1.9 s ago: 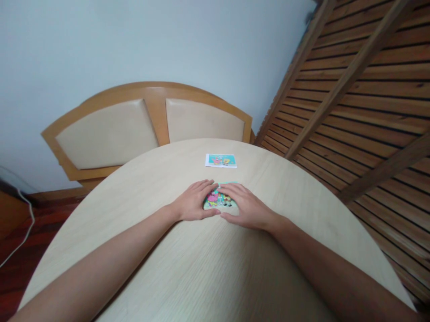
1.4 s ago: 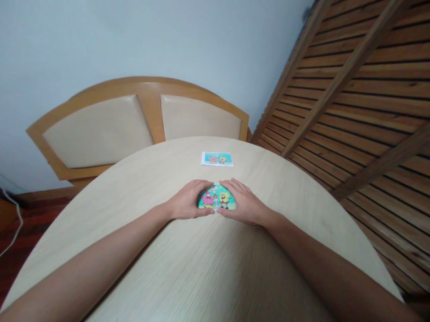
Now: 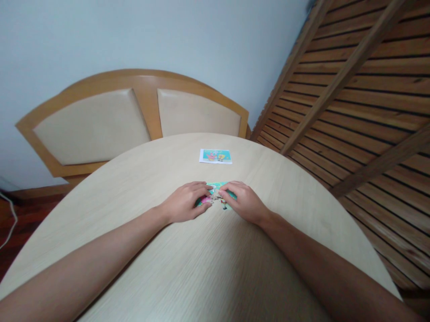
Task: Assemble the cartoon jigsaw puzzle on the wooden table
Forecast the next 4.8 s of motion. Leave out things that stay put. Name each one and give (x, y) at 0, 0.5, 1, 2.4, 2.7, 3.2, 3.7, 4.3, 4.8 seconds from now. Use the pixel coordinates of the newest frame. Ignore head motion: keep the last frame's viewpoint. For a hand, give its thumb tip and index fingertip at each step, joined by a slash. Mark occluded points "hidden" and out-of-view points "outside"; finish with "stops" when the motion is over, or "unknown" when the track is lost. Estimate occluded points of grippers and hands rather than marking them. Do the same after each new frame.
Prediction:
left hand: (211, 204)/(213, 199) (209, 202)/(211, 201) (210, 202)/(213, 189) (206, 193)/(209, 188) (206, 192)/(208, 183) (211, 206)/(212, 189) (210, 208)/(214, 190) (206, 204)/(217, 190) (203, 195)/(213, 193)
right hand: (219, 191)/(219, 195) (226, 182)/(224, 186) (222, 187)/(221, 192) (223, 188)/(216, 184) (217, 197)/(215, 178) (212, 213)/(214, 183) (212, 214)/(212, 189) (215, 203)/(210, 192) (216, 201)/(216, 183)

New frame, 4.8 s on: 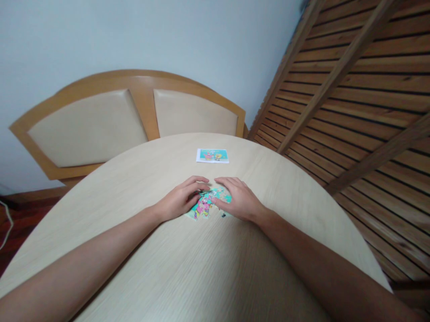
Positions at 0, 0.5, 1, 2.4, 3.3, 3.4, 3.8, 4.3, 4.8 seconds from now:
left hand: (200, 194)/(210, 192) (201, 191)/(207, 191) (203, 193)/(207, 187) (200, 186)/(193, 198) (207, 204)/(214, 195) (207, 203)/(213, 197) (208, 211)/(214, 207) (209, 210)/(216, 199) (205, 206)/(216, 203)
right hand: (213, 199)/(214, 182) (211, 206)/(207, 194) (223, 188)/(209, 185) (210, 208)/(207, 196) (219, 184)/(216, 182) (219, 184)/(216, 179) (219, 183)/(218, 182) (221, 207)/(220, 185) (224, 201)/(217, 198)

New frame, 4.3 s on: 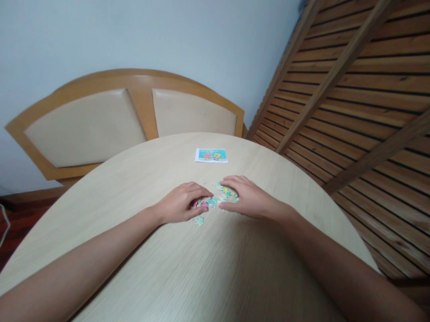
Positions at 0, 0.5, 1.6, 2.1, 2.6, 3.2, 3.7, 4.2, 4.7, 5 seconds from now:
left hand: (208, 210)/(215, 198) (204, 206)/(215, 203) (204, 191)/(207, 191) (203, 196)/(208, 194) (204, 193)/(207, 192) (208, 202)/(211, 199) (206, 194)/(208, 193) (206, 193)/(208, 193) (203, 192)/(204, 193) (211, 209)/(217, 193)
right hand: (220, 207)/(219, 185) (223, 200)/(216, 198) (214, 194)/(211, 191) (216, 194)/(213, 194) (215, 201)/(214, 178) (216, 203)/(211, 198) (226, 185)/(217, 180) (229, 201)/(224, 198) (233, 188)/(224, 187) (226, 207)/(225, 195)

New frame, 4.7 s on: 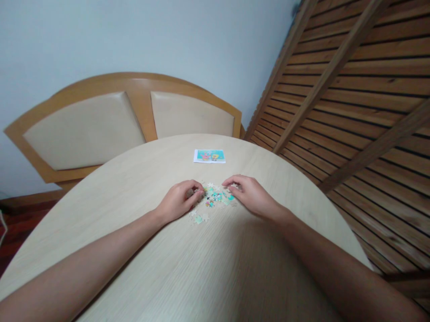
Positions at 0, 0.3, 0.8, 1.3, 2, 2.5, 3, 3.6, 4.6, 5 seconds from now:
cartoon jigsaw puzzle pieces: (214, 197) (214, 199) (214, 198) (214, 198) (213, 200) (209, 199) (213, 201) (209, 207) (154, 181) (154, 173)
left hand: (202, 192)/(203, 193) (210, 208)/(215, 193) (203, 195)/(207, 195) (206, 199)/(211, 188) (203, 194)/(209, 193) (203, 212)/(212, 194) (201, 190)/(205, 189) (207, 198)/(213, 185) (145, 156)/(158, 162) (149, 160)/(157, 159)
right hand: (231, 187)/(222, 186) (224, 206)/(223, 195) (229, 203)/(224, 197) (228, 204)/(223, 193) (228, 189)/(218, 189) (217, 199)/(215, 196) (228, 181)/(224, 175) (201, 240)/(203, 190) (147, 193)/(157, 177) (155, 164)/(153, 161)

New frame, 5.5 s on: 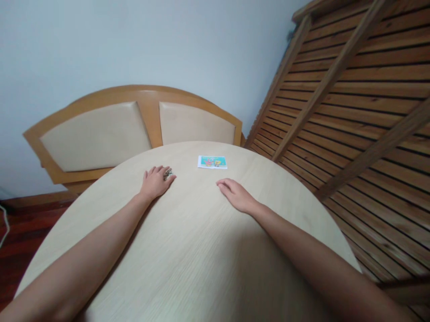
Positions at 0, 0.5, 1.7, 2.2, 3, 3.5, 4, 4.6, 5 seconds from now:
cartoon jigsaw puzzle pieces: (165, 176) (160, 178) (164, 175) (183, 183) (207, 204) (209, 204) (210, 205) (206, 203) (206, 203)
left hand: (175, 175)/(170, 168) (205, 200)/(207, 187) (178, 175)/(168, 167) (190, 185)/(188, 176) (203, 198)/(207, 192) (206, 201)/(211, 197) (206, 200)/(211, 198) (193, 195)/(199, 189) (196, 193)/(200, 189)
right hand: (219, 185)/(215, 186) (219, 197)/(219, 182) (220, 197)/(219, 182) (219, 196)/(219, 182) (215, 204)/(208, 197) (216, 203)/(212, 202) (217, 199)/(215, 201) (227, 188)/(224, 189) (227, 189)/(225, 189)

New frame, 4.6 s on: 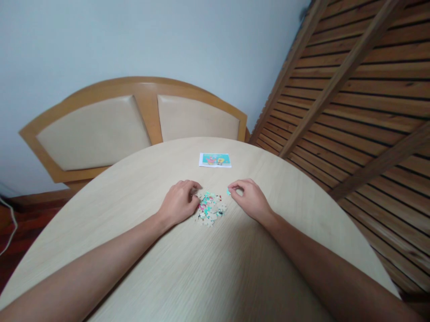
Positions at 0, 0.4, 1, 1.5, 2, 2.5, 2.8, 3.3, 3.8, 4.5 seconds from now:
left hand: (194, 197)/(201, 190) (197, 194)/(201, 190) (201, 191)/(202, 187) (190, 184)/(192, 178) (194, 189)/(196, 186) (201, 196)/(203, 188) (202, 195)/(203, 187) (197, 190)/(199, 186) (198, 192)/(200, 187) (193, 193)/(196, 186)
right hand: (231, 189)/(228, 190) (232, 189)/(229, 190) (224, 206)/(224, 202) (227, 193)/(232, 195) (227, 194)/(226, 195) (226, 202)/(224, 199) (226, 204)/(227, 202) (229, 199)/(231, 203) (222, 201)/(215, 197) (229, 187)/(228, 190)

